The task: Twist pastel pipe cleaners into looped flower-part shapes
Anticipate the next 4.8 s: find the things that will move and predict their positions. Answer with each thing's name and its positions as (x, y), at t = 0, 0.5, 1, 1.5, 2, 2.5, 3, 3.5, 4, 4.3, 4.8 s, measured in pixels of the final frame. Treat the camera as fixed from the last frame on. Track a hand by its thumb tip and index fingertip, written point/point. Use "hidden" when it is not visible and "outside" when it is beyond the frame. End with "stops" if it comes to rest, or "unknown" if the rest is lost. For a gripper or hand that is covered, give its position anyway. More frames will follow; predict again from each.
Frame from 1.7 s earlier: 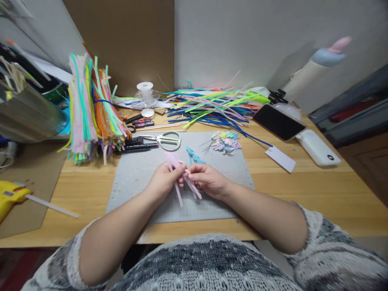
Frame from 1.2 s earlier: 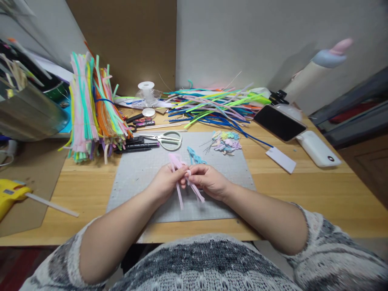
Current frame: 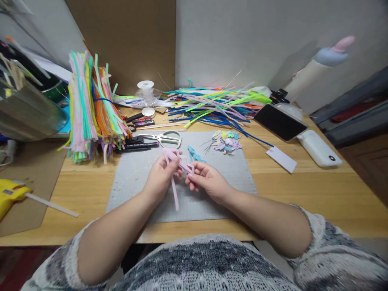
pink pipe cleaner bundle: (178, 165) (179, 193) (189, 195) (190, 193) (192, 195) (192, 196) (191, 198) (190, 189) (191, 190) (195, 185) (190, 185)
left hand: (180, 156)/(182, 155) (178, 156)/(180, 158) (189, 165)/(186, 168) (188, 163)/(184, 166) (190, 165)/(185, 168) (190, 166)/(186, 169) (191, 167)/(187, 171) (185, 161)/(181, 164) (186, 162)/(182, 165) (189, 165)/(189, 168) (190, 167)/(188, 171)
right hand: (186, 175)/(187, 170) (195, 163)/(190, 172) (189, 171)/(188, 173) (189, 171)/(187, 173) (189, 173)/(186, 173) (189, 175)/(187, 172) (189, 176)/(188, 174) (189, 170)/(189, 176) (189, 172)/(190, 179) (191, 168)/(191, 174) (190, 170)/(191, 178)

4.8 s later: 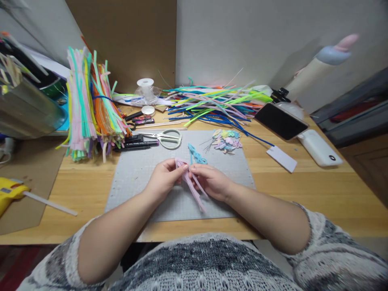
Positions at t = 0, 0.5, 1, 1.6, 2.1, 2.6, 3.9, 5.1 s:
right hand: (190, 169)/(191, 177) (190, 170)/(192, 178) (190, 171)/(194, 180) (190, 173)/(193, 181) (190, 176)/(189, 181) (190, 177)/(189, 183) (188, 171)/(191, 175) (189, 172)/(187, 176)

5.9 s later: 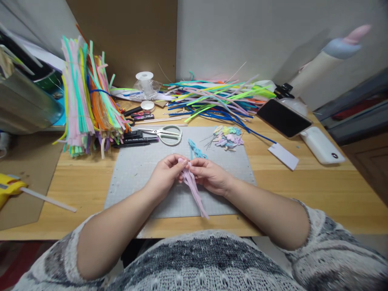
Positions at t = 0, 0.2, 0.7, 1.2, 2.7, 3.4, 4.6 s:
left hand: (189, 160)/(186, 163) (189, 160)/(185, 162) (191, 162)/(185, 165) (191, 163)/(187, 163) (194, 167)/(190, 172) (196, 169)/(190, 174) (188, 161)/(185, 167)
right hand: (190, 168)/(188, 168) (190, 169)/(186, 168) (189, 171)/(188, 169) (190, 165)/(192, 170) (190, 172)/(188, 177) (189, 176)/(187, 181) (188, 170)/(187, 171)

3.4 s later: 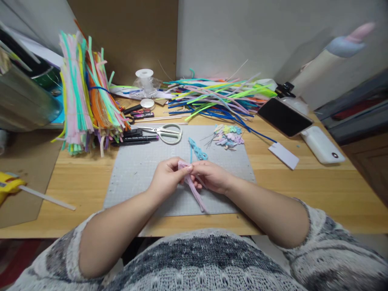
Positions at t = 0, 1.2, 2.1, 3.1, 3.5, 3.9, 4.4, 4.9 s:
pink pipe cleaner bundle: (191, 184) (188, 178) (191, 178) (194, 173) (191, 173) stops
left hand: (196, 168)/(190, 173) (189, 159)/(185, 166) (192, 161)/(188, 169) (189, 159)/(189, 160) (188, 158)/(189, 158) (191, 161)/(191, 161) (191, 163)/(187, 167) (188, 161)/(182, 170)
right hand: (189, 175)/(187, 180) (188, 169)/(187, 170) (190, 169)/(186, 171) (191, 162)/(194, 166) (191, 164)/(190, 168) (190, 165)/(191, 170) stops

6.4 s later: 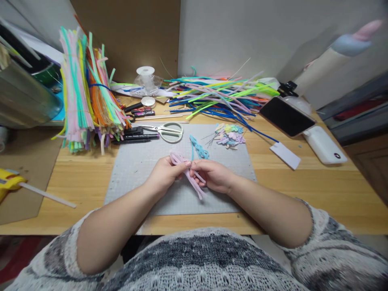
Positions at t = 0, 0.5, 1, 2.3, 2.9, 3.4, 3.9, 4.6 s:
pink pipe cleaner bundle: (189, 174) (189, 174) (189, 176) (185, 171) (187, 171) (185, 170) (186, 167) (182, 160)
left hand: (193, 164)/(188, 169) (194, 164)/(190, 171) (195, 166)/(189, 171) (191, 160)/(187, 167) (191, 160)/(187, 169) (189, 158)/(185, 166) (185, 153)/(186, 153) (186, 151)/(185, 149)
right hand: (191, 168)/(192, 174) (190, 169)/(193, 177) (190, 172)/(192, 179) (190, 172)/(189, 169) (189, 173)/(186, 169) (189, 167)/(187, 166) (190, 165)/(193, 166) (183, 173)/(181, 173)

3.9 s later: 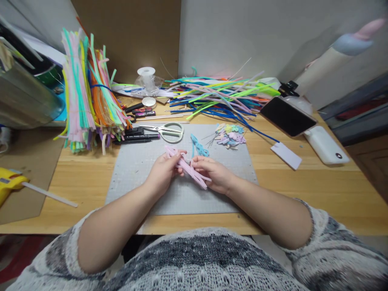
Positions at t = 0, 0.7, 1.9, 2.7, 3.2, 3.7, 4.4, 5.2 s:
pink pipe cleaner bundle: (187, 167) (183, 161) (189, 160) (189, 162) (189, 161) (190, 161) stops
left hand: (186, 153)/(187, 153) (187, 151)/(185, 150) (192, 162)/(189, 162) (193, 161)/(186, 165) (193, 162)/(189, 162) (194, 163)/(187, 161) (194, 165)/(185, 163) (195, 168)/(186, 162)
right hand: (191, 165)/(193, 166) (184, 173)/(182, 173) (193, 161)/(196, 162) (189, 167)/(195, 166) (189, 166)/(192, 166) (187, 169)/(190, 170) (189, 165)/(194, 167) (189, 165)/(195, 165)

